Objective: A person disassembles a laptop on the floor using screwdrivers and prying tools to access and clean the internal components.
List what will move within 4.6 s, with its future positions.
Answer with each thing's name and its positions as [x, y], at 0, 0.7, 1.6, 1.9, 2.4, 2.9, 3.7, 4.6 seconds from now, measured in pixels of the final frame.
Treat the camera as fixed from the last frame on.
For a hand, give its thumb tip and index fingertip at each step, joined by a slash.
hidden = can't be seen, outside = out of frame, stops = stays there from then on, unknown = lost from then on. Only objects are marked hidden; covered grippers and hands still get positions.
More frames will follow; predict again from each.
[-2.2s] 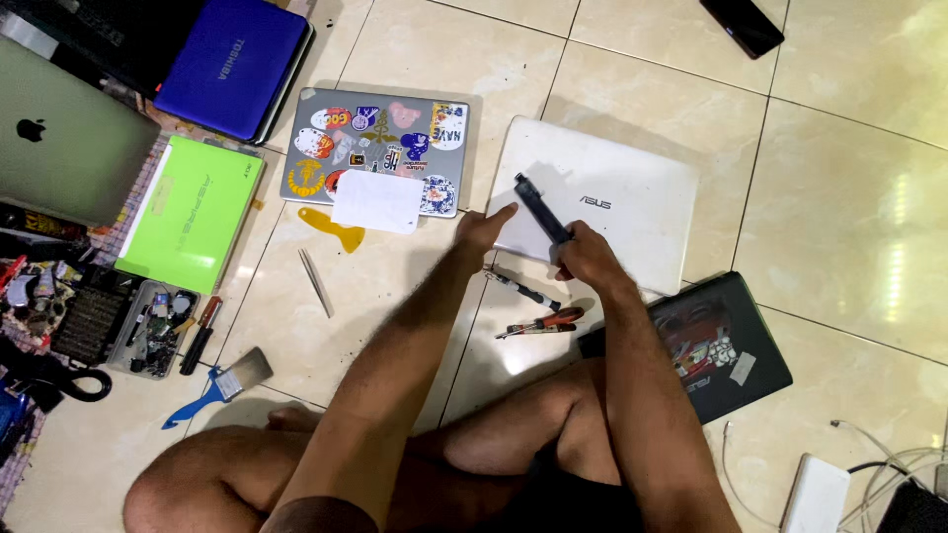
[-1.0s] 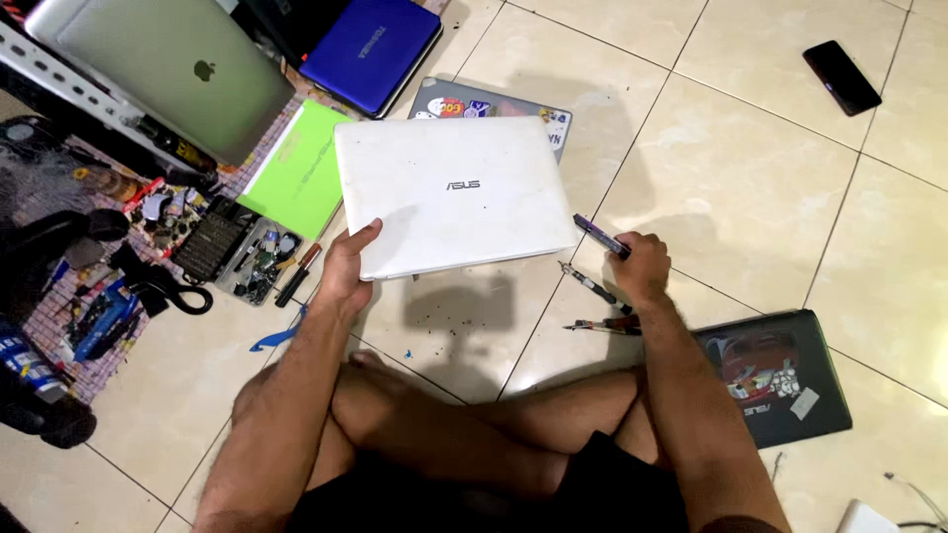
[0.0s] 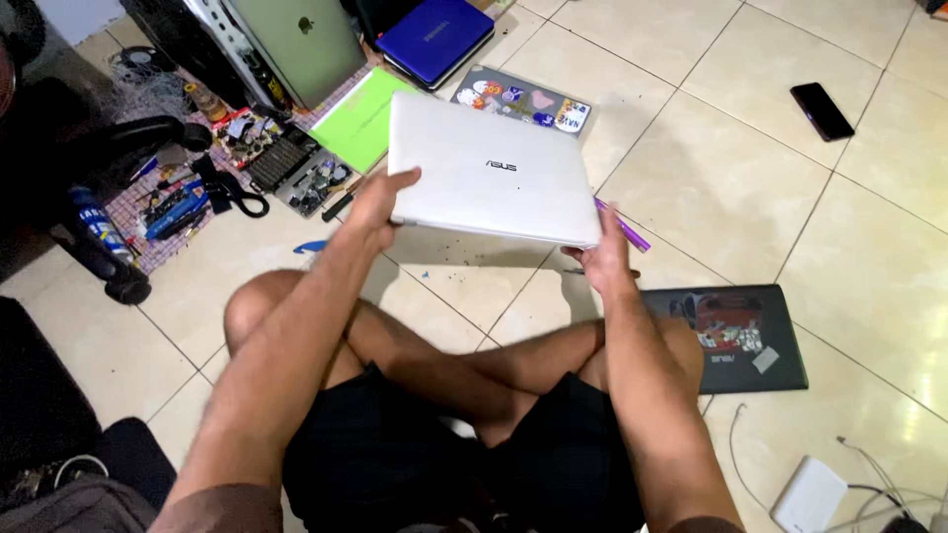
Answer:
white ASUS laptop: [496, 170] [475, 133] [460, 141] [466, 153] [454, 194] [486, 216] [491, 228] [490, 230]
purple and black markers: [625, 228] [625, 228] [625, 228] [625, 228] [625, 228] [624, 182] [590, 121] [590, 121]
red-handled screwdriver and small tool bunch: [575, 271] [575, 271] [575, 271] [575, 271] [575, 271] [575, 271] [583, 260] [585, 224]
left hand: [429, 164]/[416, 159] [396, 164]/[399, 159] [391, 167]/[390, 164] [399, 171]/[399, 167] [389, 199]/[390, 194] [420, 215]/[413, 215] [426, 228]/[410, 228] [429, 232]/[413, 234]
right hand: [611, 204]/[582, 207] [432, 231]/[439, 232] [427, 283]/[436, 252] [463, 279]/[460, 259] [578, 225]/[572, 207] [628, 236]/[625, 214] [591, 278]/[592, 274] [597, 255]/[600, 246]

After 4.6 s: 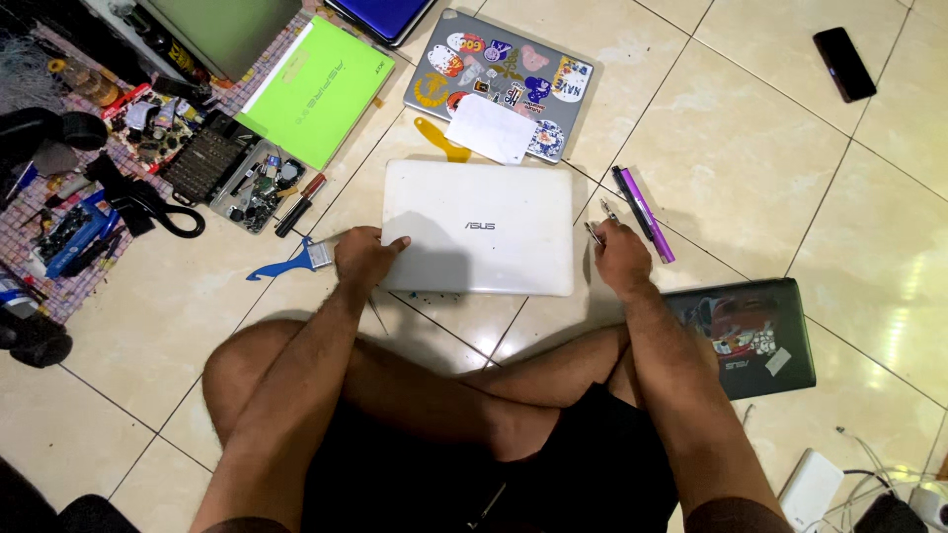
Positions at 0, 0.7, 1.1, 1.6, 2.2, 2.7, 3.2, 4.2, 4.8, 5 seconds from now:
white ASUS laptop: [477, 228] [484, 222] [485, 151] [512, 238] [485, 177] [476, 224] [472, 219] [487, 223] stops
silver and black screwdriver: [610, 215] [610, 215] [610, 215] [610, 215] [614, 216] [617, 217] [625, 194] [608, 270] [592, 276] [591, 274]
left hand: [406, 238]/[387, 239] [415, 216]/[393, 238] [402, 197]/[378, 184] [443, 358]/[451, 291] [434, 181]/[432, 190] [471, 248]/[459, 249] [477, 251]/[463, 251] [557, 270]/[560, 264] [564, 284]/[574, 278] [565, 286]/[573, 280]
right hand: [596, 244]/[599, 233] [561, 241]/[579, 240] [578, 185]/[622, 163] [572, 221]/[554, 217] [559, 182]/[580, 160] [624, 215]/[625, 208] [625, 198]/[623, 189] [615, 264]/[619, 262] [599, 272]/[605, 271] [597, 272]/[607, 270]

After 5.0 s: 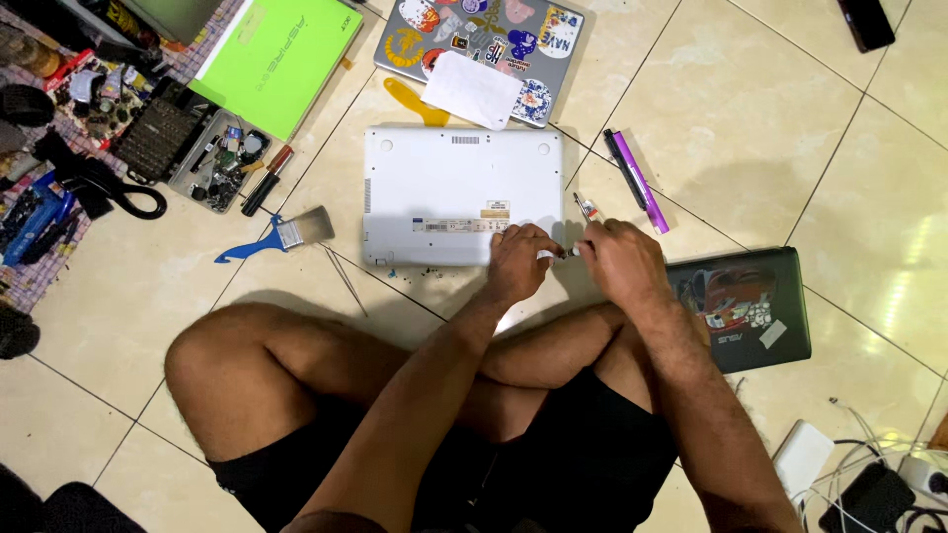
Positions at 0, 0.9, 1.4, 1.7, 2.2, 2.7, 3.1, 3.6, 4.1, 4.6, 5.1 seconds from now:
silver and black screwdriver: [575, 250] [576, 251] [577, 247] [577, 247] [577, 248] [577, 247] [581, 253] [582, 250] [586, 248] [574, 224] [536, 240]
left hand: [549, 262]/[558, 255] [550, 260]/[557, 252] [550, 260]/[556, 252] [549, 261]/[557, 251] [559, 261]/[559, 252] [560, 259]/[556, 255] [560, 260]/[557, 255] [560, 260]/[558, 256] [557, 260]/[556, 259] [564, 260]/[559, 249] [348, 198]/[347, 193]
right hand: [582, 247]/[593, 245] [584, 256]/[579, 243] [591, 256]/[575, 242] [588, 240]/[588, 237] [587, 239]/[584, 240] [581, 247]/[576, 240] [590, 250]/[583, 246] [587, 251]/[579, 246] [593, 249]/[584, 248] [571, 225]/[573, 218] [535, 240]/[540, 233]

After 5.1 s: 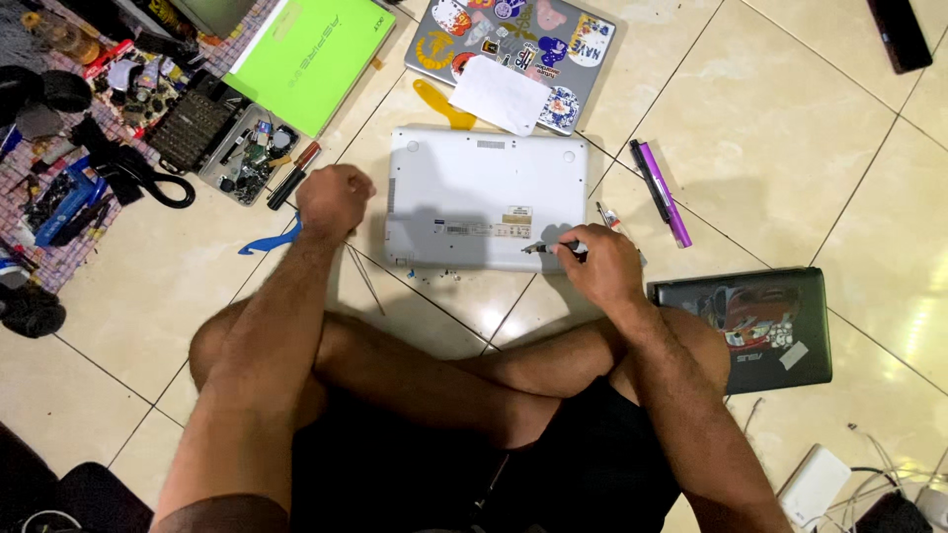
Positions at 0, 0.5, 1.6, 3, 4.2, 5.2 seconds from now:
silver and black screwdriver: [558, 247] [539, 248] [532, 244] [531, 238] [525, 253] [552, 237]
left hand: [371, 196]/[370, 191] [354, 199]/[360, 196] [393, 178]/[384, 191] [439, 206]/[447, 194] [531, 267]/[523, 249] [529, 257]/[522, 247]
right hand: [556, 247]/[561, 241] [546, 249]/[555, 250] [531, 257]/[528, 233] [542, 245]/[529, 230] [525, 266]/[529, 239] [560, 237]/[554, 227]

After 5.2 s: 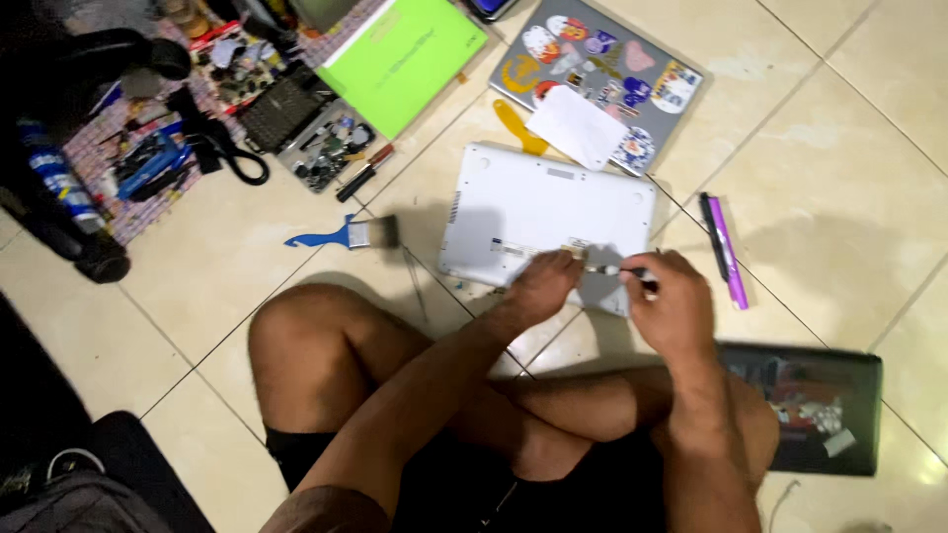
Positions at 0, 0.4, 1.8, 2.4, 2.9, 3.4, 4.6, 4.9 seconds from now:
silver and black screwdriver: [619, 272] [608, 246] hidden [493, 257] [492, 257] [498, 246] [517, 182] [487, 171]
left hand: [581, 286]/[575, 275] [520, 198]/[509, 203] [500, 275]/[494, 264] [511, 266]/[493, 258] [498, 264]/[491, 258] [500, 272]/[488, 265] [507, 252]/[506, 251] [423, 206]/[424, 203]
right hand: [627, 273]/[624, 262] [596, 246]/[605, 235] [505, 261]/[500, 269] [513, 258]/[508, 250] [505, 264]/[499, 243] [517, 254]/[508, 248] [521, 176]/[524, 175] [494, 165]/[500, 162]

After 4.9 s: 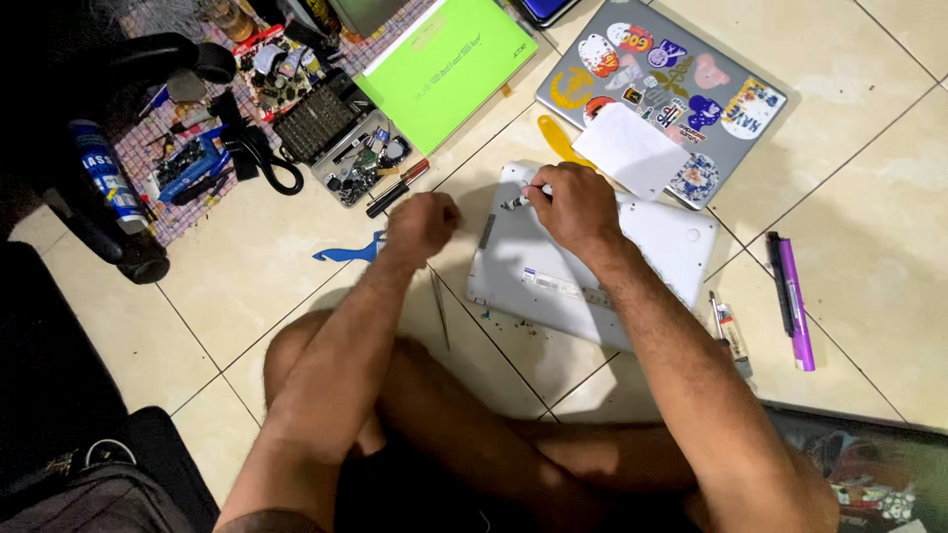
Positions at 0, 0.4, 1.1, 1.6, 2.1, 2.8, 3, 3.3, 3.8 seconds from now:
silver and black screwdriver: [523, 198] [520, 195] [503, 192] [491, 196] hidden hidden hidden hidden hidden
left hand: [454, 225]/[455, 222] [457, 224]/[455, 220] [490, 204]/[499, 199] [488, 200]/[500, 193] [504, 200]/[505, 188] [506, 206]/[498, 200] [495, 211]/[500, 202] [495, 208]/[496, 204] [496, 215]/[492, 212]
right hand: [530, 192]/[537, 190] [525, 184]/[532, 183] [511, 175]/[517, 180] [501, 187]/[508, 190] [500, 203]/[488, 174] [493, 195]/[496, 181] [492, 206]/[493, 176] [492, 197]/[496, 182] [497, 195]/[496, 186]

